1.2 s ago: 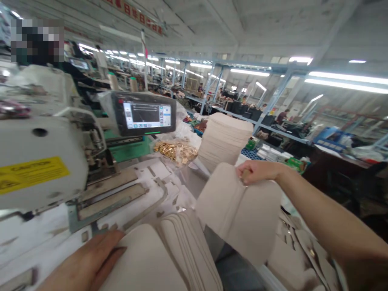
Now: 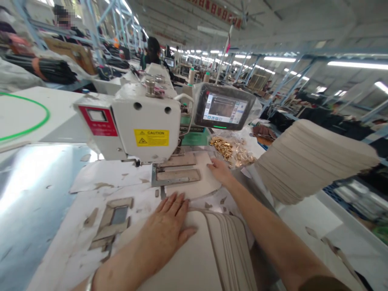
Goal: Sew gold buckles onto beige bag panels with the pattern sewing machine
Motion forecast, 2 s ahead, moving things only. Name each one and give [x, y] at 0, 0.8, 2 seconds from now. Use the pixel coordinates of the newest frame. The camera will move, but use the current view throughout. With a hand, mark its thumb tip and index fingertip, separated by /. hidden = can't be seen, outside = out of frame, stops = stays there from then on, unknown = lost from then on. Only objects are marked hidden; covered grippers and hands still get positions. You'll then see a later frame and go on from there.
beige bag panel: [193, 175] [184, 174] [184, 177]
left hand: [193, 229]/[188, 203] [188, 219]/[179, 200] [184, 208]/[175, 203]
right hand: [209, 165]/[206, 165] [202, 164]/[200, 164] [211, 194]/[204, 186]

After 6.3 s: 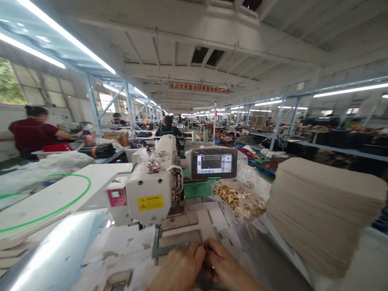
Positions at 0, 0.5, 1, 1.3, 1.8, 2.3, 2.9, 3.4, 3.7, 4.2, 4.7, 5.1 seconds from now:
gold buckle: [206, 253] [203, 253] [199, 253] [199, 253] [192, 222] [194, 224] [197, 223] [198, 225] [197, 225] [198, 226] [202, 216] [200, 224]
left hand: [192, 262]/[201, 261] [193, 254]/[199, 252] [188, 258]/[191, 262] [188, 254]/[191, 256] [194, 249]/[190, 224] [191, 250]/[184, 228] [187, 247]/[186, 228] stops
right hand: [201, 251]/[201, 257] [201, 259]/[193, 248] [198, 260]/[197, 265] [198, 254]/[203, 263] [188, 219]/[196, 223] [192, 223]/[196, 229] [192, 226]/[195, 222] [195, 227]/[201, 227] [196, 228]/[202, 227] [192, 230]/[204, 227] [196, 224]/[201, 225] [198, 224]/[202, 222]

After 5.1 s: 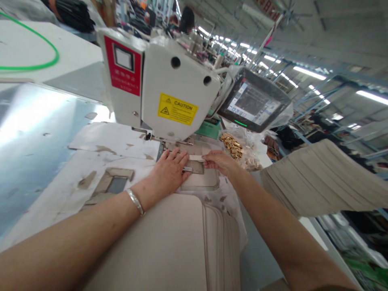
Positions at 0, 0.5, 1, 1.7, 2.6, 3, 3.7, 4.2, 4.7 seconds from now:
gold buckle: [204, 158] [205, 158] [203, 160] [203, 159] [200, 158] [185, 157] [177, 153] [195, 155] [204, 156]
narrow beige strap: [190, 158] [190, 157] [189, 158] [191, 158] [184, 155] [168, 154] [157, 148] [177, 152] [184, 154]
left hand: [189, 171]/[189, 157] [189, 171]/[188, 156] [189, 171]/[188, 157] [190, 171]/[190, 162] [184, 169]/[173, 163] [167, 166]/[154, 161] [154, 159]/[140, 154] [164, 170]/[164, 158] [176, 204]/[178, 196]
right hand: [201, 158]/[207, 158] [202, 158]/[207, 158] [201, 160]/[206, 160] [200, 159]/[205, 160] [200, 160]/[203, 161] [186, 158]/[188, 159] [175, 152]/[177, 154] [194, 156]/[196, 157] [202, 157]/[205, 159]

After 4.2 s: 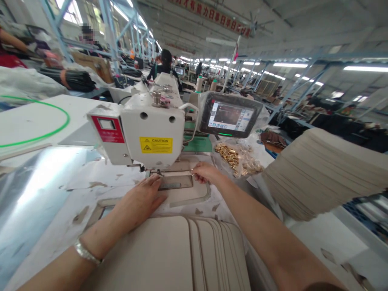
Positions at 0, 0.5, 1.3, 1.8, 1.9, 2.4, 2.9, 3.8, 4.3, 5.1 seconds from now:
beige bag panel: [181, 184] [181, 184] [214, 192] hidden hidden hidden hidden hidden hidden hidden
beige bag panel: [147, 255] [147, 255] [149, 290] [164, 273] [177, 269] [241, 199] [221, 194] [186, 185] stops
gold buckle: [192, 172] [201, 172] [226, 176] hidden hidden hidden hidden hidden hidden hidden
narrow beige strap: [175, 174] [182, 173] [206, 177] hidden hidden hidden hidden hidden hidden hidden
left hand: [164, 194]/[163, 183] [178, 227]/[180, 217] [175, 224]/[175, 226] [196, 215]/[196, 219] [205, 211]/[205, 214] [193, 223]/[198, 218] [195, 229]/[189, 207] [194, 227]/[185, 205] [193, 228]/[185, 205] [192, 225]/[185, 205]
right hand: [192, 173]/[194, 174] [200, 172]/[202, 174] [222, 175]/[225, 178] [328, 244]/[331, 236] [279, 246]/[270, 224] [254, 191]/[251, 189] unknown

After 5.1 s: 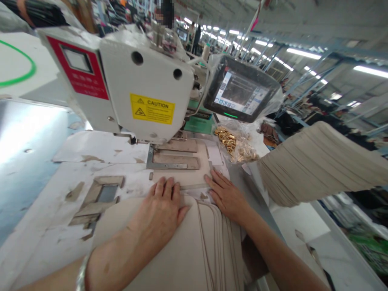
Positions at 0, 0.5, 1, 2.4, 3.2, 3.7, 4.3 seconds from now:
left hand: [183, 205]/[178, 184] [184, 201]/[177, 194] [185, 200]/[182, 189] [184, 199]/[182, 187] [185, 200]/[181, 190] [184, 199]/[176, 195] [183, 198]/[177, 195]
right hand: [211, 192]/[205, 178] [210, 191]/[204, 180] [211, 191]/[203, 183] [210, 178]/[205, 176] [209, 179]/[205, 178] [213, 185]/[207, 185] [217, 179]/[212, 177]

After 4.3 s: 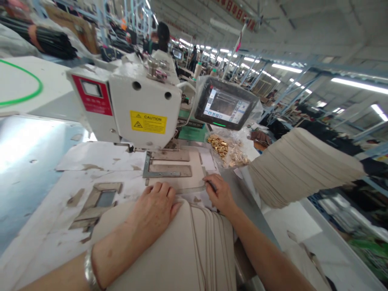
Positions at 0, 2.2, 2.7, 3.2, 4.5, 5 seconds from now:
gold buckle: hidden [206, 177] [205, 174] [203, 174] [193, 168] [196, 169]
right hand: [210, 183]/[205, 181] [208, 168]/[208, 171] [205, 170]/[203, 170] [202, 168]/[199, 170] [195, 173]/[191, 168] unknown

